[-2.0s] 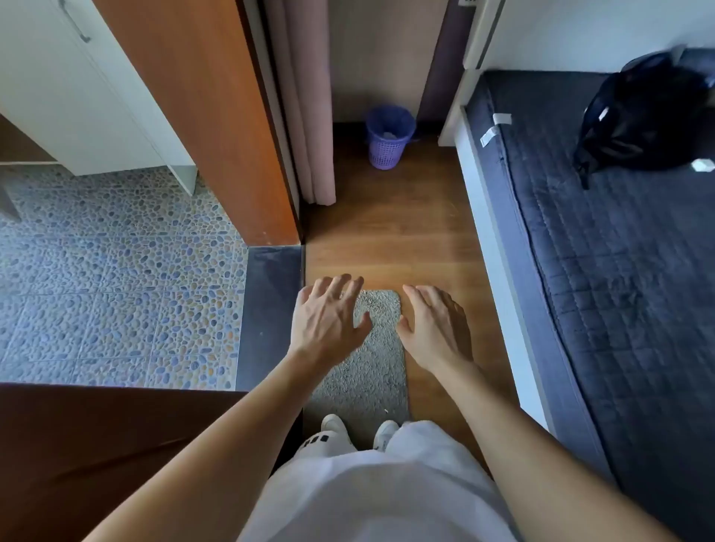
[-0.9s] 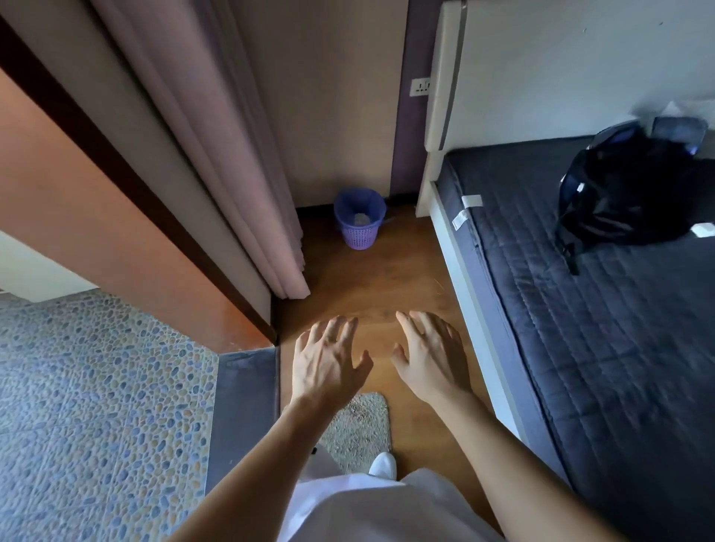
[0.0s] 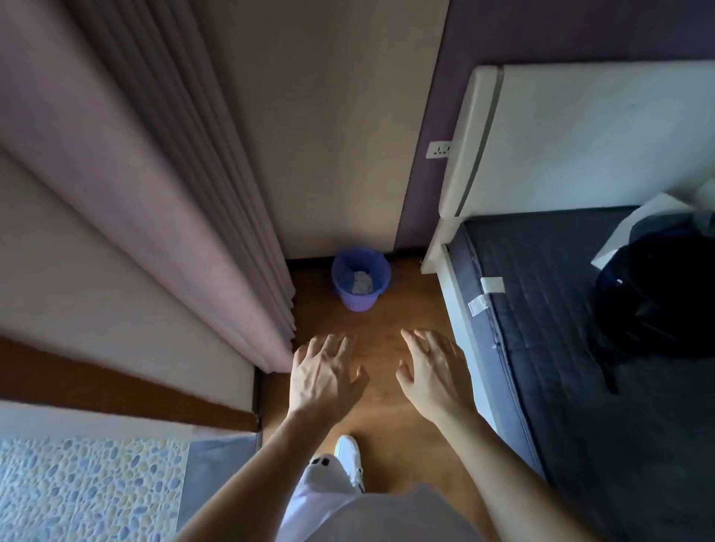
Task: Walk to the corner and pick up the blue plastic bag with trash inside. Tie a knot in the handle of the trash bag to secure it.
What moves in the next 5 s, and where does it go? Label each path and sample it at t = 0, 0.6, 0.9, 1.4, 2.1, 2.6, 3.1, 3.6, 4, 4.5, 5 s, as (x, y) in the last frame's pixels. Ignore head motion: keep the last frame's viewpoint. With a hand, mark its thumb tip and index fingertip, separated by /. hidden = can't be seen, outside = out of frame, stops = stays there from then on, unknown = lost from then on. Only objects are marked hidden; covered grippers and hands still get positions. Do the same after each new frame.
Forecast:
left hand: (362, 370)/(350, 341) (385, 274)/(375, 260) (391, 238)/(377, 230) (373, 226)/(358, 222) (352, 263)/(343, 258) (345, 273)/(335, 267) (343, 278)/(331, 273) (343, 270)/(331, 266) (323, 283)/(316, 286) (326, 276)/(330, 281) (331, 260)/(333, 265)
right hand: (404, 366)/(405, 338) (418, 275)/(421, 256) (428, 235)/(426, 216) (419, 227)/(416, 208) (401, 259)/(401, 245) (397, 270)/(397, 259) (397, 276)/(399, 274) (390, 251)/(392, 258) (375, 255)/(377, 261) (378, 255)/(380, 262) (379, 243)/(375, 244)

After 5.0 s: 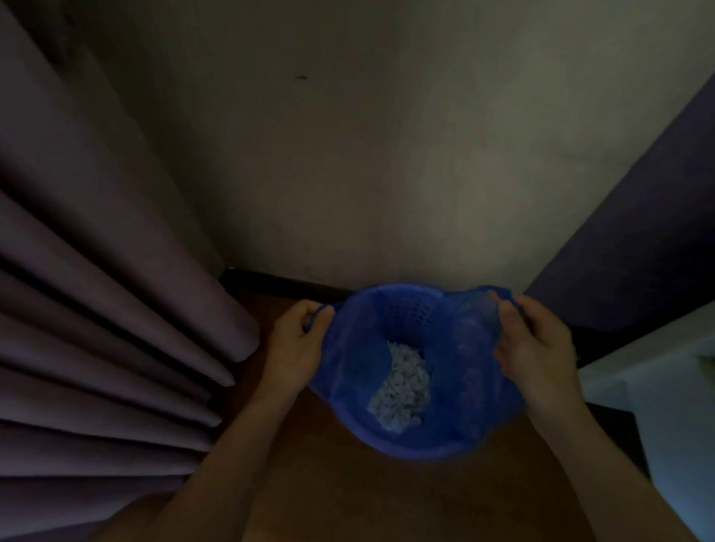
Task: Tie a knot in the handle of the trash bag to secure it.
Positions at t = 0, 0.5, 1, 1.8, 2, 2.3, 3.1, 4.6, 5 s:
blue plastic trash bag: (413, 372) (397, 362) (393, 355) (402, 358) (406, 361) (403, 358) (416, 357) (424, 363) (426, 371)
left hand: (327, 307)/(330, 322) (321, 292)/(326, 313) (341, 286)/(349, 303) (338, 291)/(355, 316) (359, 274)/(382, 297) (331, 260)/(334, 289) (432, 369)/(434, 297) (376, 281)/(382, 321) (411, 358)/(437, 296)
right hand: (504, 297)/(487, 297) (490, 304)/(479, 305) (447, 312)/(427, 314) (466, 317)/(470, 353) (474, 279)/(457, 316) (464, 283)/(455, 288) (395, 299)/(399, 307) (466, 279)/(474, 311) unknown

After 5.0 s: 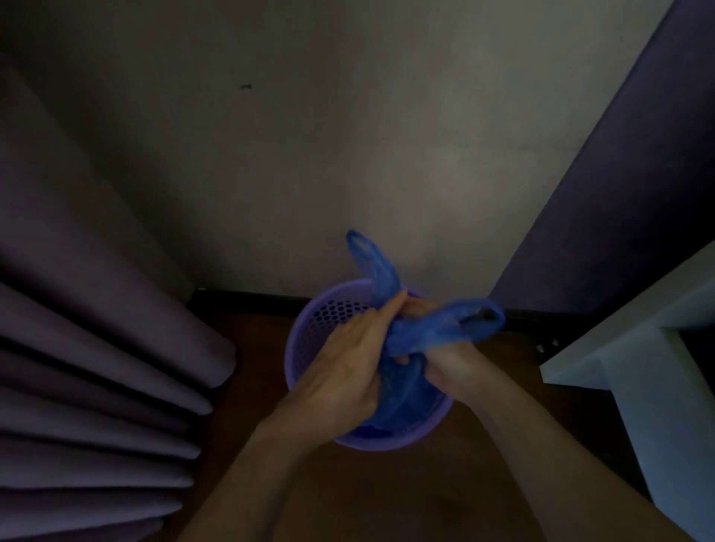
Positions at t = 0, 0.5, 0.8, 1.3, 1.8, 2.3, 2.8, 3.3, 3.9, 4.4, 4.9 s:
blue plastic trash bag: (400, 374) (407, 387) (398, 392) (374, 413) (384, 389) (388, 371) (380, 383) (365, 387) (361, 389) (382, 380) (377, 370)
left hand: (386, 362)/(405, 297) (386, 353)/(395, 310) (366, 358)/(373, 343) (383, 364)/(391, 342) (373, 361)/(382, 349) (388, 336)/(381, 294) (373, 338)/(374, 334) (366, 342)/(375, 344) (367, 330)/(371, 347) (362, 361)/(356, 360) (326, 318)/(324, 326)

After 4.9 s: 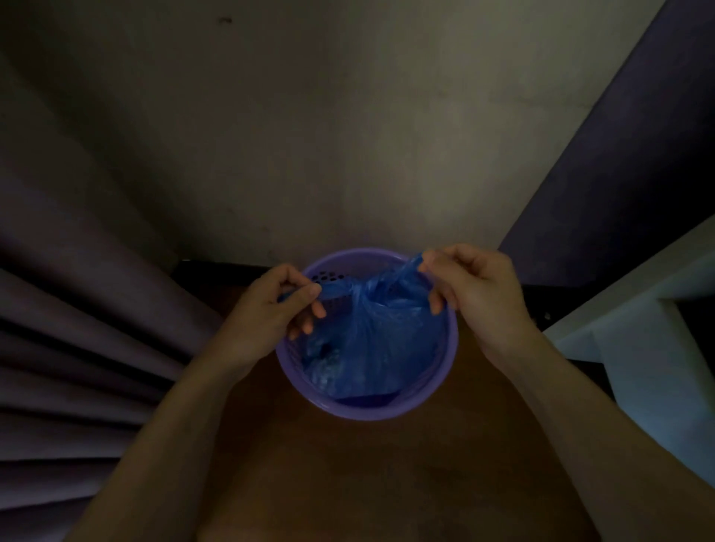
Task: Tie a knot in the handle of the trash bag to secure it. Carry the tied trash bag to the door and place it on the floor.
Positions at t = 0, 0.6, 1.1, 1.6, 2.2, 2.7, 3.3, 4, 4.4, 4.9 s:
blue plastic trash bag: (371, 339) (371, 331) (376, 346) (365, 328) (372, 333) (422, 157) hidden hidden hidden hidden
left hand: (317, 285)/(315, 294) (317, 255)/(318, 293) (331, 265)/(311, 289) (244, 267)/(228, 289) (349, 248)/(353, 275) (353, 35)/(368, 58) unknown
right hand: (428, 252)/(426, 279) (450, 237)/(430, 230) (457, 241)/(461, 259) (511, 255)/(518, 270) (399, 248)/(398, 265) (463, 32)/(476, 33) unknown

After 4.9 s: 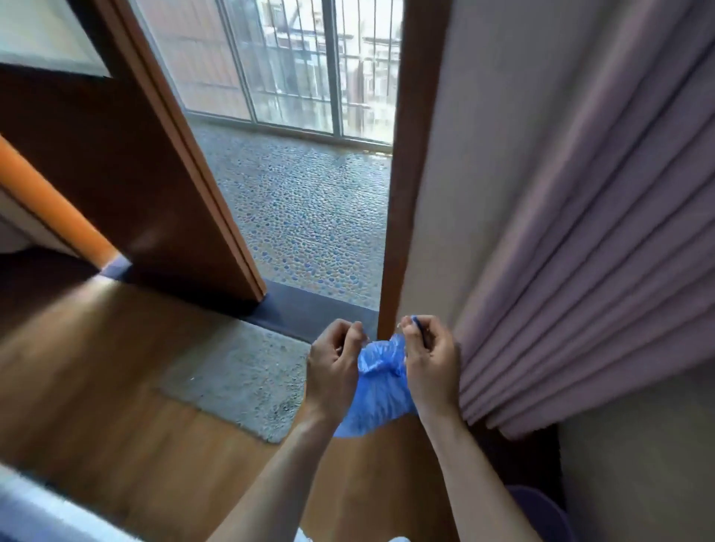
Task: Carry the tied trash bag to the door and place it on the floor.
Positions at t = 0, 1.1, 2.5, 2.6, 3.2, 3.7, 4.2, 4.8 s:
blue plastic trash bag: (378, 388) outside outside outside outside outside outside outside
left hand: (357, 324)/(363, 346) outside outside outside outside outside outside outside
right hand: (407, 320)/(402, 332) outside outside outside outside outside outside outside

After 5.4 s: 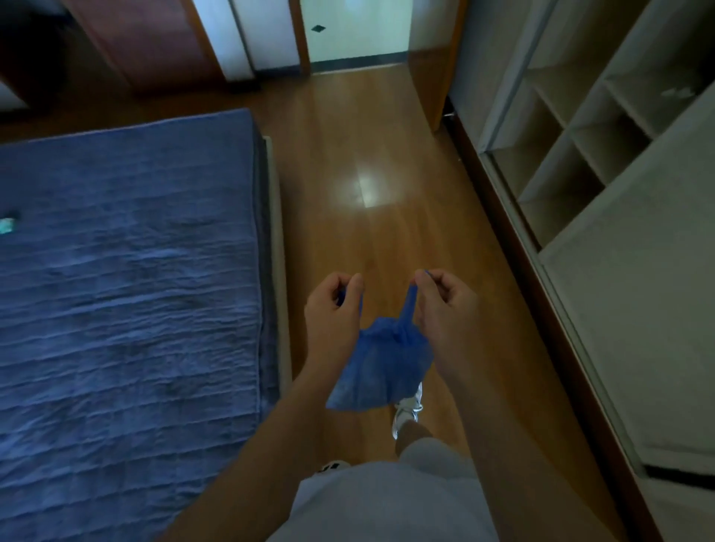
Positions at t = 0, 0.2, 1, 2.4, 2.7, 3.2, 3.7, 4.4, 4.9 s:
blue plastic trash bag: (382, 364) (392, 275) (339, 145) outside outside outside outside outside outside
left hand: (358, 278)/(359, 299) (362, 213)/(365, 235) (303, 104)/(309, 119) outside outside outside outside outside outside
right hand: (420, 273)/(410, 287) (411, 198)/(405, 214) (347, 84)/(343, 90) outside outside outside outside outside outside

